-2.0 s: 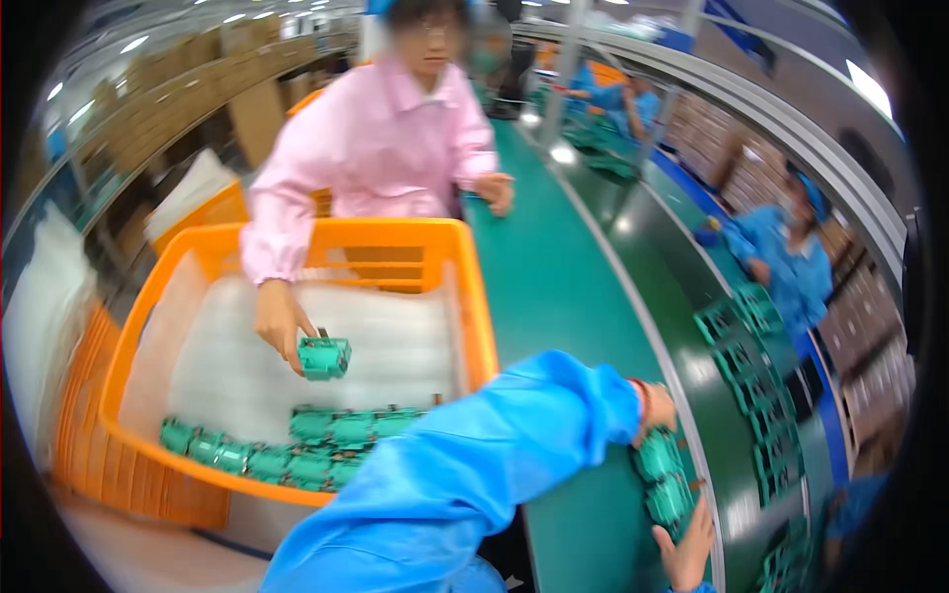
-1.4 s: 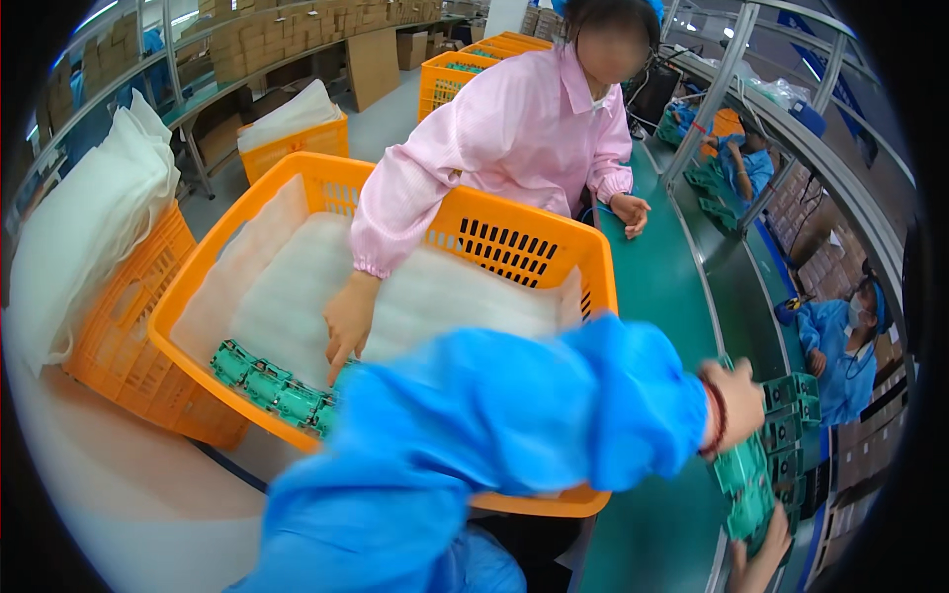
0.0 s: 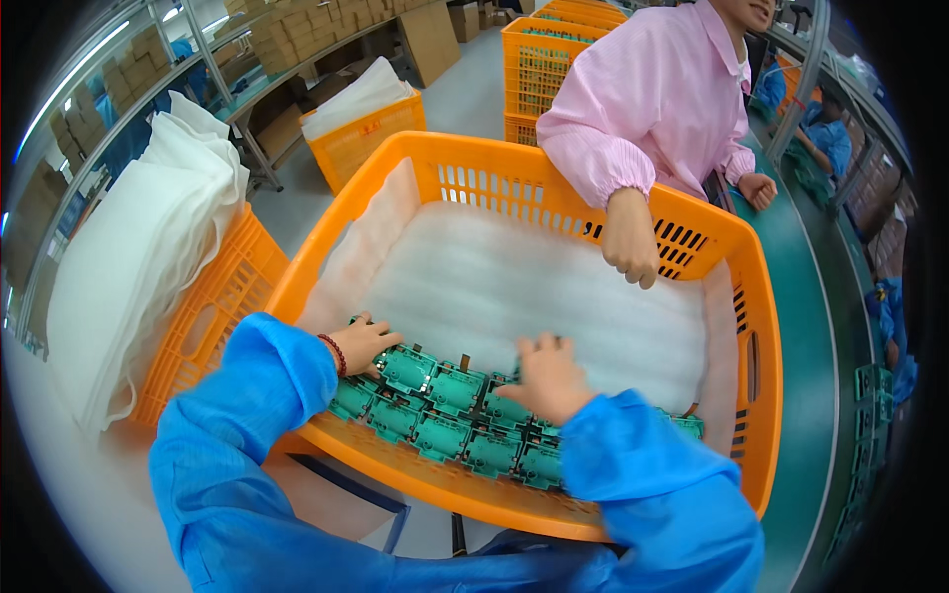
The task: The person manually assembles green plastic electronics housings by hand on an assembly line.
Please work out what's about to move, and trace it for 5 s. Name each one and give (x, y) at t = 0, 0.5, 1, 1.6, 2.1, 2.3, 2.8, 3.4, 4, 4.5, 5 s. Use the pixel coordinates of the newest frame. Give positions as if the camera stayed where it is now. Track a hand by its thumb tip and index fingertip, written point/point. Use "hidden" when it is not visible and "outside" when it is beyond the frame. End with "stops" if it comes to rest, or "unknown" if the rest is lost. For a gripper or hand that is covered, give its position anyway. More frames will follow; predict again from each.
row of green plastic housings: (433, 382) (417, 376) (417, 379) (427, 378) (430, 378) (427, 377) (424, 373) (495, 439) stops
green plastic housing: (685, 430) (690, 371) (683, 359) (680, 391) (681, 391) (678, 391) (676, 386) (732, 420) hidden hidden hidden
left hand: (374, 379)/(400, 341) (364, 375)/(394, 338) (364, 386)/(395, 348) (347, 351)/(366, 336) (352, 345)/(371, 334) (350, 346)/(369, 334) (339, 346)/(366, 330) (545, 297)/(566, 256) unknown
right hand: (505, 393)/(522, 352) (674, 401)/(685, 357) (671, 384)/(678, 345) (672, 415)/(678, 371) (672, 415)/(678, 373) (670, 415)/(678, 374) (668, 410)/(675, 369) (700, 457)/(712, 440) unknown

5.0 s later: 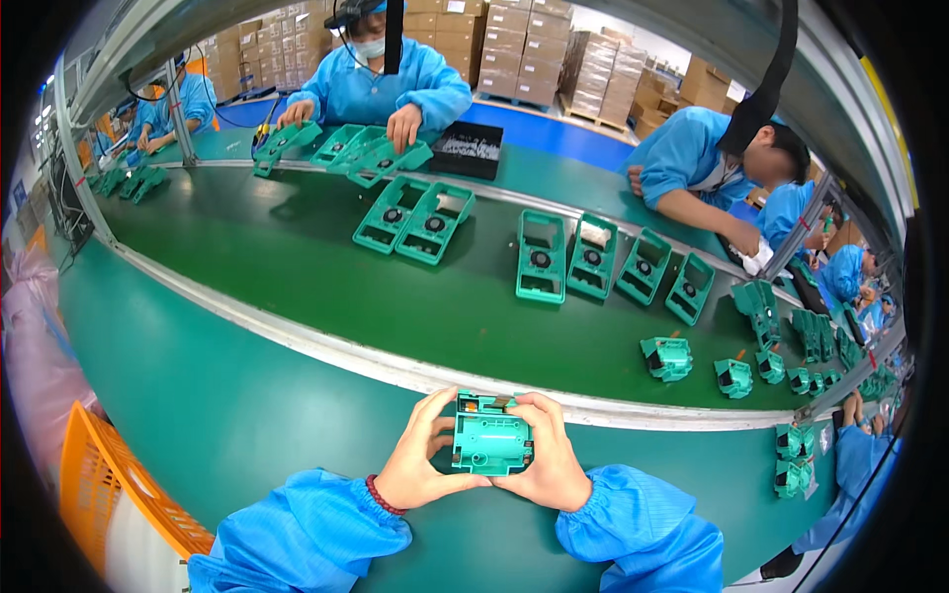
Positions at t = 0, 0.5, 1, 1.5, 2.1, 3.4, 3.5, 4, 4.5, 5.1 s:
green plastic housing: (491, 436) (486, 429) (528, 430) (521, 435) (532, 441) (379, 445) stops
green plastic housing: (667, 357) (667, 357) (667, 357) (667, 357) (667, 357) (628, 378) (596, 407) (559, 443) (571, 449) (590, 459)
left hand: (486, 485)/(460, 394) (486, 481)/(459, 402) (537, 469)/(514, 389) (533, 463)/(522, 407) (529, 457)/(517, 400) (462, 477)/(469, 399) (551, 495)/(531, 401) (551, 493)/(529, 414) (560, 495)/(544, 422) (557, 494)/(572, 459)
right hand: (489, 471)/(511, 408) (527, 438)/(501, 408) (577, 416)/(548, 398) (564, 415)/(543, 397) (584, 434)/(566, 405) (615, 409)/(642, 352) (581, 446)/(613, 381) (601, 450)/(573, 411) (604, 450)/(573, 433) (625, 466)/(589, 434)

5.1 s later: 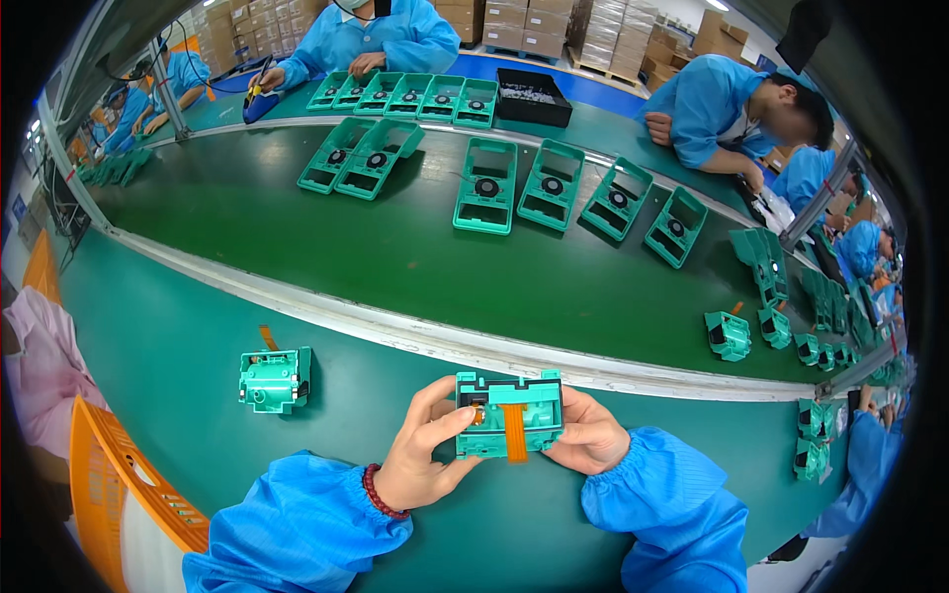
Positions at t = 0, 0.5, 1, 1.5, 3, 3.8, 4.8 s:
green plastic housing: (509, 415) (519, 417) (509, 432) (371, 401) (388, 438) stops
green plastic housing: (728, 335) (728, 335) (728, 335) (728, 335) (571, 437) (596, 453) (605, 463)
left hand: (483, 454)/(477, 412) (510, 458)/(503, 397) (480, 495)/(495, 392) (375, 442)/(388, 370) (560, 499)/(558, 410) (541, 503)/(543, 427) (550, 521)/(539, 421)
right hand: (561, 430)/(519, 384) (543, 448)/(536, 395) (528, 485)/(556, 399) (700, 365)/(721, 320) (617, 440)/(580, 424) (599, 428)/(572, 439) (596, 501)/(639, 417)

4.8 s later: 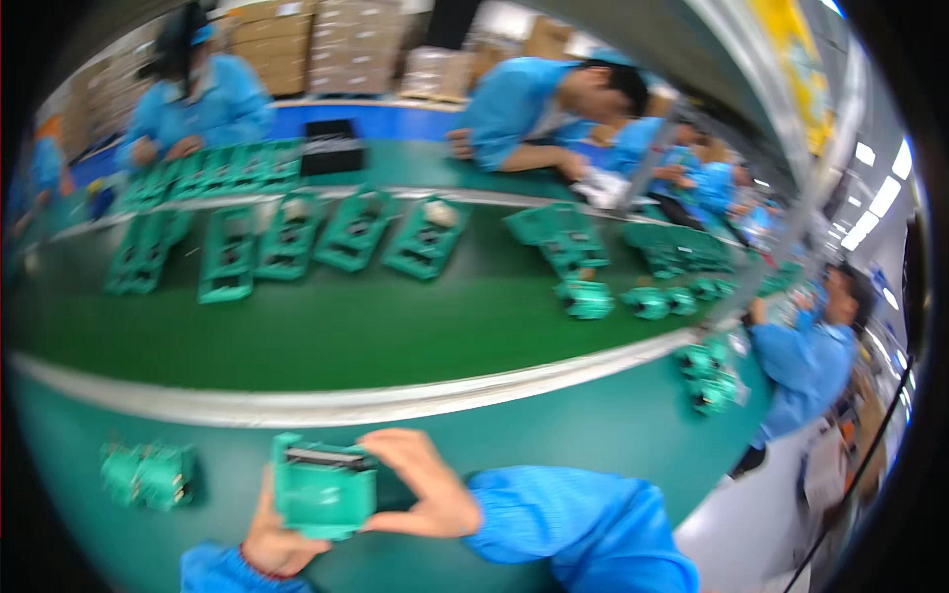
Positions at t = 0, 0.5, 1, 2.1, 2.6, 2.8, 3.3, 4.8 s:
green plastic housing: (325, 486) (336, 499) (268, 485) (236, 494) stops
green plastic housing: (586, 298) (586, 298) (586, 298) (569, 303) (417, 480) (411, 483) (423, 477) (432, 483)
left hand: (328, 546)/(303, 455) (354, 556)/(331, 456) (290, 523)/(288, 456) (394, 512)/(391, 492) (428, 536)/(353, 445) (424, 533)/(372, 458) (436, 525)/(390, 465) (427, 543)/(422, 458)
right hand: (366, 524)/(365, 438) (390, 534)/(388, 452) (398, 502)/(393, 445) (556, 326)/(588, 299) (454, 507)/(425, 446) (460, 514)/(425, 421) (468, 473)/(424, 448) (491, 495)/(479, 441)

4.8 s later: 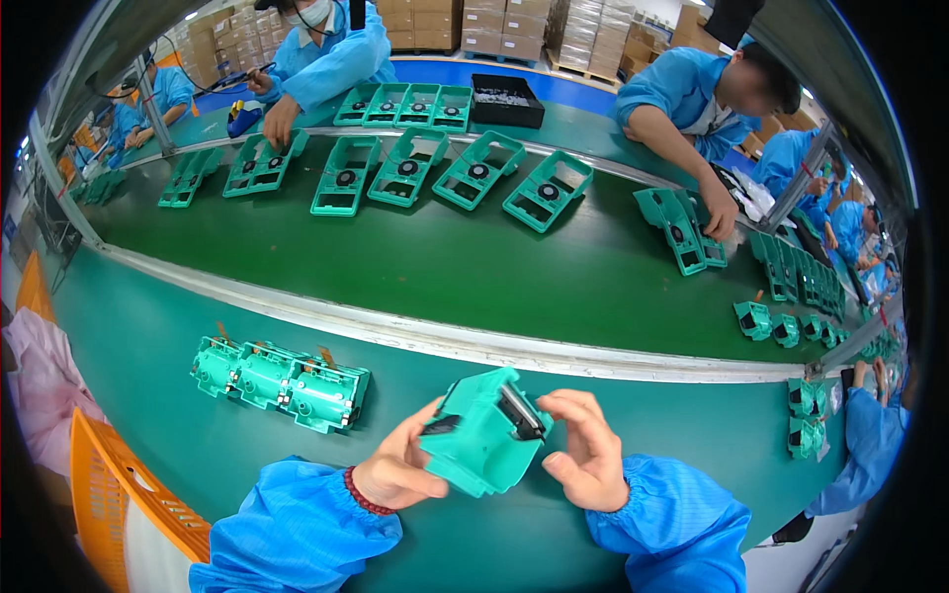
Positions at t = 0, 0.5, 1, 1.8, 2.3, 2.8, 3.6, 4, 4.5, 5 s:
green plastic housing: (218, 366) (218, 366) (244, 379) (258, 391) (217, 405) hidden outside outside outside hidden
green plastic housing: (265, 375) (265, 375) (288, 387) (300, 398) (272, 414) hidden outside outside outside hidden
green plastic housing: (326, 396) (340, 399) (354, 402) (360, 401) (344, 410) (86, 515) (191, 578) (204, 569) (202, 570) hidden
green plastic housing: (483, 431) (451, 459) (389, 446) (426, 424) (426, 438) hidden (178, 566) (190, 555) (186, 558) hidden
left hand: (449, 488)/(484, 403) (346, 434)/(368, 365) (261, 413)/(280, 346) (279, 431)/(279, 368) (242, 449)/(235, 390) unknown
right hand: (536, 465)/(547, 404) (469, 481)/(478, 400) (390, 456)/(386, 377) (391, 436)/(390, 370) (379, 446)/(365, 374) (118, 519)/(72, 478) (210, 581)/(178, 558) (220, 568)/(188, 550) (206, 571)/(183, 543) (264, 582)/(230, 561)

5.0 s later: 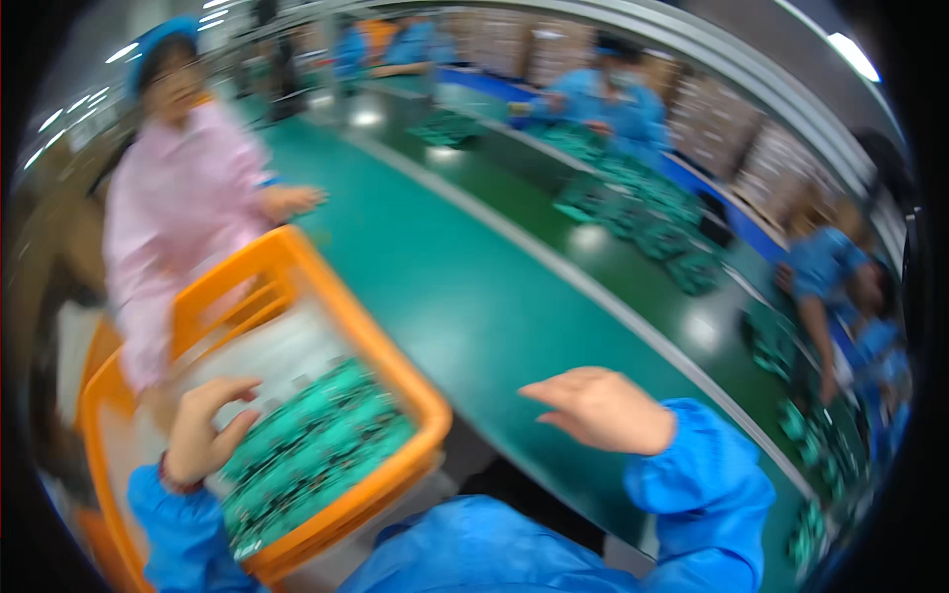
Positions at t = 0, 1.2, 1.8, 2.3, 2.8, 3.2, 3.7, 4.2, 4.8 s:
green plastic housing: hidden (776, 395) (728, 367) (733, 374) (738, 382) (740, 387) (742, 390) (757, 391) (759, 403)
left hand: (259, 420)/(263, 390) (664, 404)/(676, 385) (681, 421)/(692, 366) (687, 425)/(704, 378) (684, 435)/(707, 386) (684, 439)/(709, 393) (687, 439)/(712, 399) (707, 439)/(720, 386) (708, 431)/(714, 396)
right hand: (548, 420)/(536, 395) (751, 423)/(778, 403) (702, 420)/(719, 376) (714, 416)/(707, 396) (718, 422)/(715, 398) (719, 427)/(720, 400) (724, 429)/(721, 404) (721, 442)/(730, 406) (729, 451)/(730, 423)

